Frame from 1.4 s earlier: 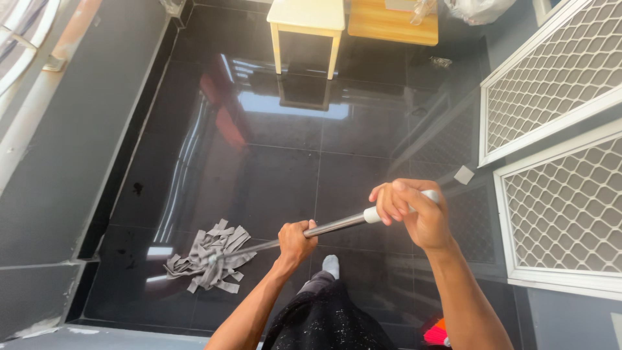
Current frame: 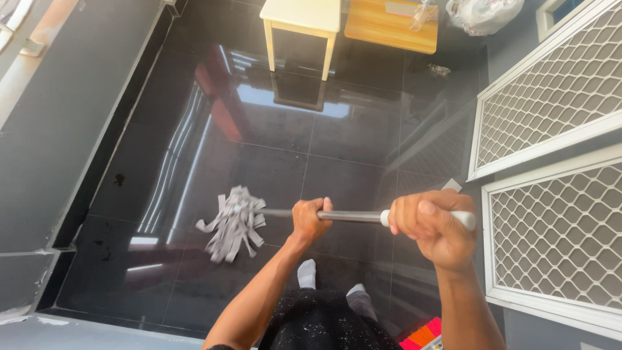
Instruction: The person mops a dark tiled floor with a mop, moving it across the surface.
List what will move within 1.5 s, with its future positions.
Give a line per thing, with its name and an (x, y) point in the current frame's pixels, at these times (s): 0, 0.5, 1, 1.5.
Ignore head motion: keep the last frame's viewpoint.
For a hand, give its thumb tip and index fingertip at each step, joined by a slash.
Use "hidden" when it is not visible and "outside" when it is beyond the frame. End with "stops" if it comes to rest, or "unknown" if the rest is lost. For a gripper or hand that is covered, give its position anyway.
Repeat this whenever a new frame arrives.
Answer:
mop with metal handle and gray strip head: (337, 216) (350, 202) (354, 216) (365, 184)
left hand: (327, 197)/(322, 214) (341, 188)/(335, 204) (342, 202)/(338, 218) (359, 169)/(350, 186)
right hand: (429, 206)/(433, 238) (447, 188)/(456, 213) (464, 201)/(473, 223) (448, 194)/(457, 215)

